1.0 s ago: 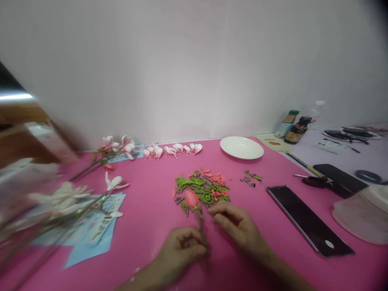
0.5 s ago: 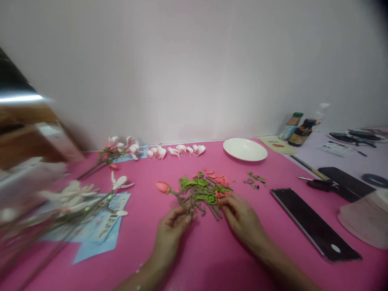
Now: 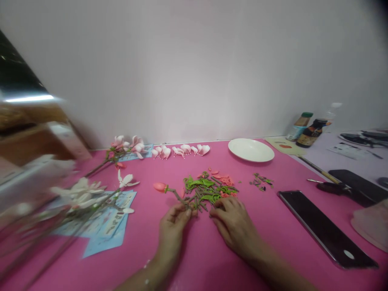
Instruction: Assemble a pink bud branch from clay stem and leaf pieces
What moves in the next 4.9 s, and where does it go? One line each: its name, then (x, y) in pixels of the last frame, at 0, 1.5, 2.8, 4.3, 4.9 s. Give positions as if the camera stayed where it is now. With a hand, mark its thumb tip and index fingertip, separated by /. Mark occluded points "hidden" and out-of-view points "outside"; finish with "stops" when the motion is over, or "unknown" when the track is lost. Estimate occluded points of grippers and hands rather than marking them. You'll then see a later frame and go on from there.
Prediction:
brown branch with pink buds: (176, 194) (166, 193) (165, 193) (207, 209) (208, 210)
left hand: (191, 210)/(188, 207) (181, 202)/(178, 202) (181, 201)/(178, 203) (214, 240)/(213, 238) (215, 240)/(214, 238)
right hand: (216, 215)/(211, 217) (210, 190)/(207, 195) (191, 192)/(188, 195) (219, 228)/(217, 232) (217, 230)/(216, 231)

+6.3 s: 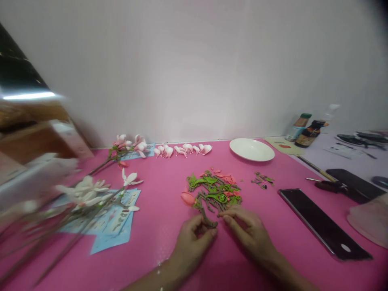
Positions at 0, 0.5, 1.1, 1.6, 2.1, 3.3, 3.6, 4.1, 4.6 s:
brown branch with pink buds: (201, 209) (199, 208) (197, 205) (195, 204) stops
left hand: (217, 230)/(215, 230) (217, 227)/(213, 228) (213, 223)/(211, 225) (211, 223)/(208, 222) stops
right hand: (225, 216)/(220, 219) (215, 192)/(213, 198) (208, 192)/(209, 196) (231, 181)/(224, 183) (217, 199)/(217, 206) (217, 193)/(214, 188) (221, 186)/(219, 189) (220, 190)/(213, 193) (210, 186)/(216, 189)

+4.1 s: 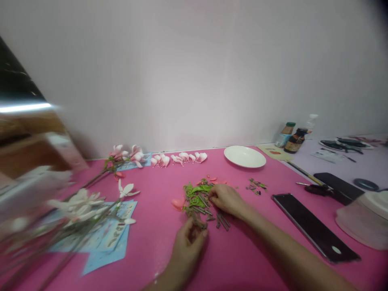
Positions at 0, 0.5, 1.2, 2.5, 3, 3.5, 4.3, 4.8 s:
right hand: (216, 198)/(210, 200) (207, 194)/(213, 197) (235, 194)/(230, 195) (232, 209)/(228, 206) (221, 206)/(216, 209) (229, 211)/(225, 213) (216, 196)/(211, 198) (213, 194)/(212, 198)

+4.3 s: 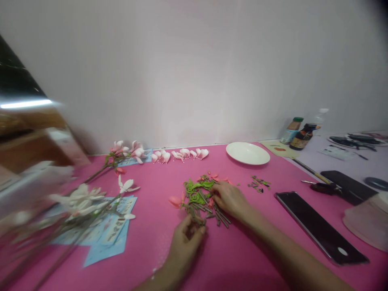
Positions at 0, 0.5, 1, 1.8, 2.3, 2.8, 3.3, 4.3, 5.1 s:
right hand: (217, 194)/(212, 195) (214, 192)/(212, 195) (217, 207)/(213, 211) (218, 212)/(216, 209) (228, 207)/(223, 206) (223, 202)/(221, 206) (232, 185)/(231, 190) (219, 207)/(218, 219) (220, 220)/(217, 219)

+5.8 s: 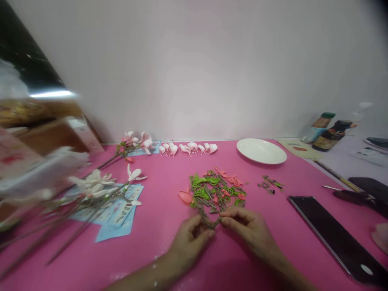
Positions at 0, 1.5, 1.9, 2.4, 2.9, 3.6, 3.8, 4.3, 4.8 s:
brown branch with pink buds: (199, 209) (192, 203) (193, 204) (195, 205) (197, 206) (200, 209) stops
thin stem piece with green tip: hidden hidden hidden (221, 210) (226, 215) (227, 225) stops
left hand: (215, 232)/(218, 229) (209, 224)/(208, 223) (210, 224)/(207, 225) (212, 226)/(210, 226) (214, 228)/(213, 228) (216, 232)/(212, 239) (216, 232)/(211, 238) (217, 234)/(213, 240) (214, 232)/(207, 238)
right hand: (222, 219)/(220, 219) (251, 191)/(257, 197) (238, 188)/(245, 196) (221, 213)/(220, 209) (222, 216)/(223, 216) (227, 225)/(222, 225) (224, 225)/(222, 227) (225, 225)/(222, 226) (223, 224)/(225, 229)

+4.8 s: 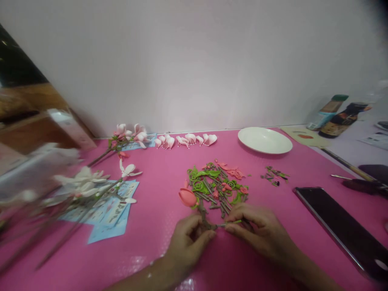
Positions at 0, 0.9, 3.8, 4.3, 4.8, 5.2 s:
brown branch with pink buds: (199, 209) (200, 208) hidden (245, 260) (182, 195) (183, 198)

